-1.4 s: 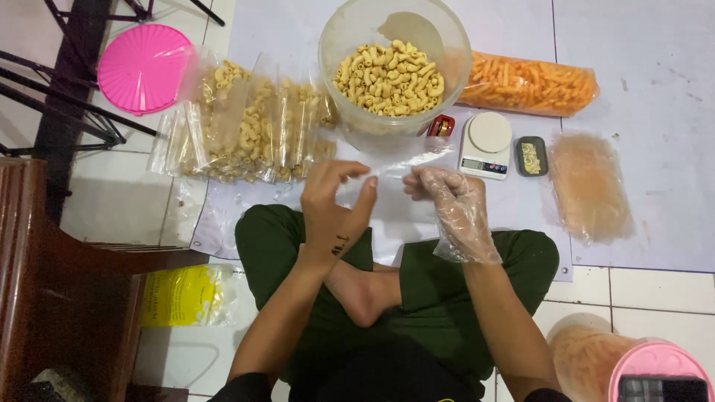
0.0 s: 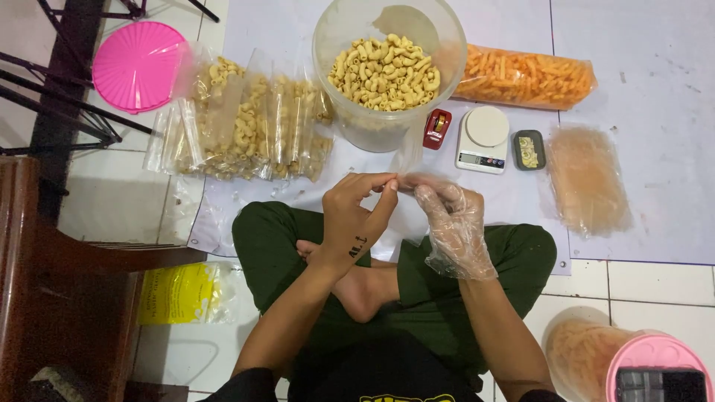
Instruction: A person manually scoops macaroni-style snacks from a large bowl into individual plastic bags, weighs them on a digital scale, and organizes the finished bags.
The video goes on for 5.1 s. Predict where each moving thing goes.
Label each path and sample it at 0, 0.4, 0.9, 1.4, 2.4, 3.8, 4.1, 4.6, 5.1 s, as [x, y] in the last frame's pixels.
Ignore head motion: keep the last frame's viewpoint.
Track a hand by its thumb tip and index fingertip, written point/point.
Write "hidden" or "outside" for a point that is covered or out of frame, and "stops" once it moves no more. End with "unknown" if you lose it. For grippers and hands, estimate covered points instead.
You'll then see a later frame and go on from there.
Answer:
small clear plastic bag: [409, 173] [410, 181] [424, 184] [412, 182] [415, 199] [414, 210] [414, 193] [424, 200] [436, 193]
left hand: [393, 182]/[398, 176] [389, 177]/[388, 187] [336, 168]/[338, 174] [190, 210]/[176, 208] [325, 194]/[346, 185] [394, 191]/[365, 137] [410, 203]/[399, 193] [420, 203]/[416, 201] [415, 202]/[418, 201]
right hand: [415, 187]/[410, 179] [413, 190]/[407, 180] [465, 180]/[453, 169] [456, 182]/[443, 175] [466, 193]/[450, 182] [431, 207]/[425, 202] [430, 209]/[424, 205] [425, 210]/[416, 205] [421, 214]/[414, 204]

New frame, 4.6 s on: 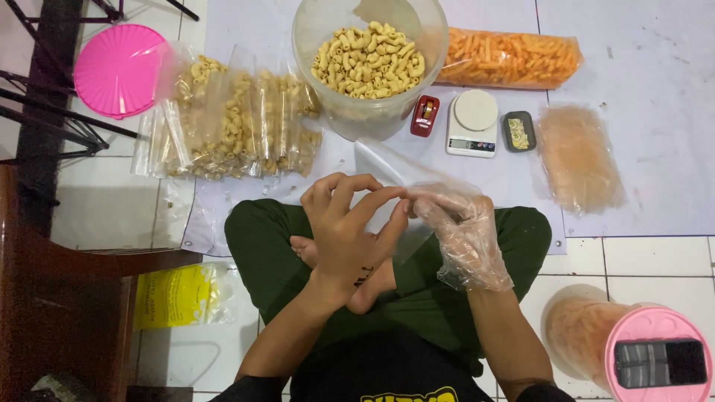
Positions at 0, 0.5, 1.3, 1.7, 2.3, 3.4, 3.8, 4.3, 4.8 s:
small clear plastic bag: [411, 190] [422, 182] [422, 183] [409, 202] [415, 176] [404, 195] [402, 199] [400, 225] [400, 229]
left hand: [407, 194]/[402, 191] [402, 192]/[405, 191] [399, 195]/[399, 198] [394, 211]/[400, 189] [421, 240]/[431, 182] [388, 197]/[392, 188] [386, 196]/[389, 190] [392, 198]/[393, 199] [382, 194]/[386, 203]
right hand: [413, 201]/[404, 195] [407, 204]/[401, 195] [409, 206]/[401, 202] [421, 210]/[420, 207] [413, 203]/[415, 161] [425, 196]/[421, 183] [433, 198]/[429, 182] [431, 214]/[422, 194] [425, 221]/[426, 188]

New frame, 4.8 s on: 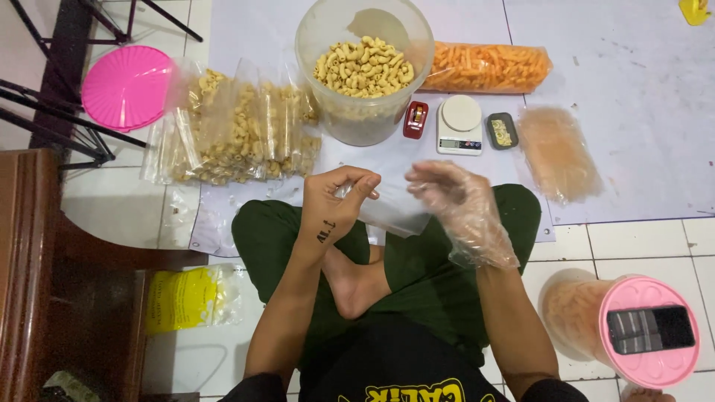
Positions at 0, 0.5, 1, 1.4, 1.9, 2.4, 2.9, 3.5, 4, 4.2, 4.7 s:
small clear plastic bag: [395, 205] [393, 211] [399, 228] [392, 241] [378, 187] [357, 176] [350, 177] [356, 172] [340, 45] outside [337, 22]
left hand: [377, 174]/[381, 183] [374, 187]/[377, 191] [391, 200]/[383, 215] [407, 218]/[382, 219] [400, 183]/[368, 171] [349, 187]/[350, 172] [341, 180]/[354, 177] [328, 175]/[328, 159] [330, 67]/[331, 18] [332, 47]/outside [331, 60]/[340, 22]
right hand: [418, 196]/[416, 168] [405, 200]/[415, 204] [407, 196]/[396, 206] [415, 243]/[399, 227] [402, 187]/[398, 192] [370, 183]/[367, 187] [348, 188]/[344, 190] [389, 155]/[398, 177] [376, 66]/[391, 85] [364, 85]/[359, 64] [361, 104]/[361, 58]

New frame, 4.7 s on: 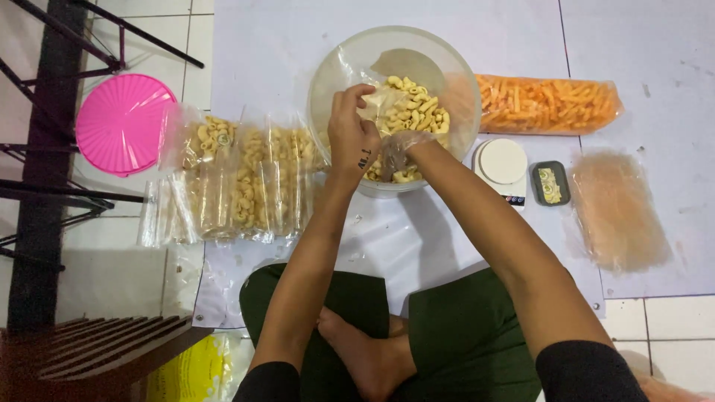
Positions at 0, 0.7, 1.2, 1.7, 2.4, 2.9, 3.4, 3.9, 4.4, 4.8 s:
small clear plastic bag: [369, 84] [375, 98] [370, 109] [378, 116] [387, 116] [389, 118] [390, 115] [399, 118] [389, 120] [388, 119]
left hand: [359, 124]/[372, 86] [370, 117]/[374, 101] [378, 123]/[386, 104] [370, 116]/[372, 96] [366, 116]/[370, 107] [369, 102]/[368, 100] [367, 102]/[369, 97] [369, 103]/[370, 97] [371, 103]/[372, 98] [374, 105]/[378, 96]
right hand: [390, 155]/[390, 102] [386, 130]/[394, 115] [399, 99]/[411, 94] [396, 107]/[389, 83] [401, 91]/[392, 65] [413, 121]/[408, 108] [418, 143]/[409, 144] [435, 101]/[431, 84] [397, 101]/[387, 92] [403, 97]/[396, 70]

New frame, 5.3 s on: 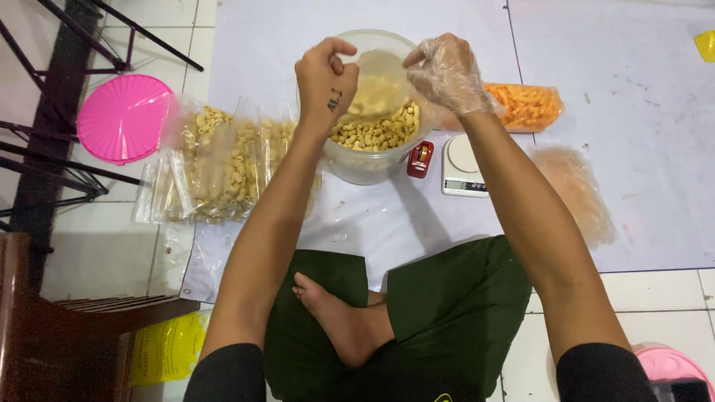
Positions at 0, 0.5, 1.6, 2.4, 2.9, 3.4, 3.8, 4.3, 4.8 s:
small clear plastic bag: [378, 92] [426, 137] [469, 224] [478, 222] [487, 235] [498, 168] [473, 144] [469, 152] [469, 152]
left hand: [346, 67]/[353, 55] [407, 101]/[434, 82] [473, 211]/[468, 168] [474, 230]/[468, 190] [431, 218]/[440, 244] [411, 149]/[408, 146] [412, 150]/[389, 132] stops
right hand: [415, 72]/[407, 68] [495, 116]/[493, 121] [476, 224]/[482, 226] [510, 210]/[505, 209] [545, 196]/[538, 196] [517, 155]/[514, 153] [499, 125]/[508, 142] [482, 178]/[488, 188] [488, 187]/[483, 173]

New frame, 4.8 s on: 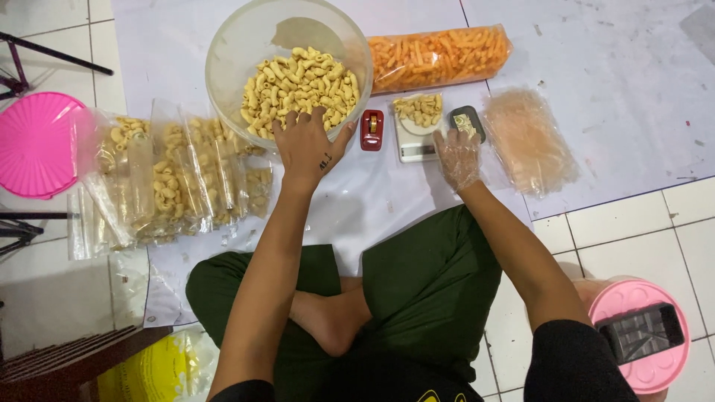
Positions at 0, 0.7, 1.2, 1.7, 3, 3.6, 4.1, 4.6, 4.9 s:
small clear plastic bag: [419, 116] [419, 116] [381, 141] [322, 122] [325, 138] [316, 115] [386, 157] [435, 127] [428, 106]
left hand: [351, 125]/[323, 113] [351, 123]/[323, 110] [352, 182]/[343, 117] [328, 151]/[317, 128] [321, 140]/[315, 144] [287, 140]/[306, 128] [361, 159]/[382, 156] [335, 132]/[320, 123] [332, 134]/[317, 128]
right hand: [445, 148]/[438, 134] [448, 116]/[446, 125] [418, 97]/[422, 105] [344, 150]/[339, 142] [320, 104]/[318, 105] [348, 84]/[349, 86] [414, 147]/[411, 137] [453, 117]/[447, 114] [446, 90]/[445, 89]

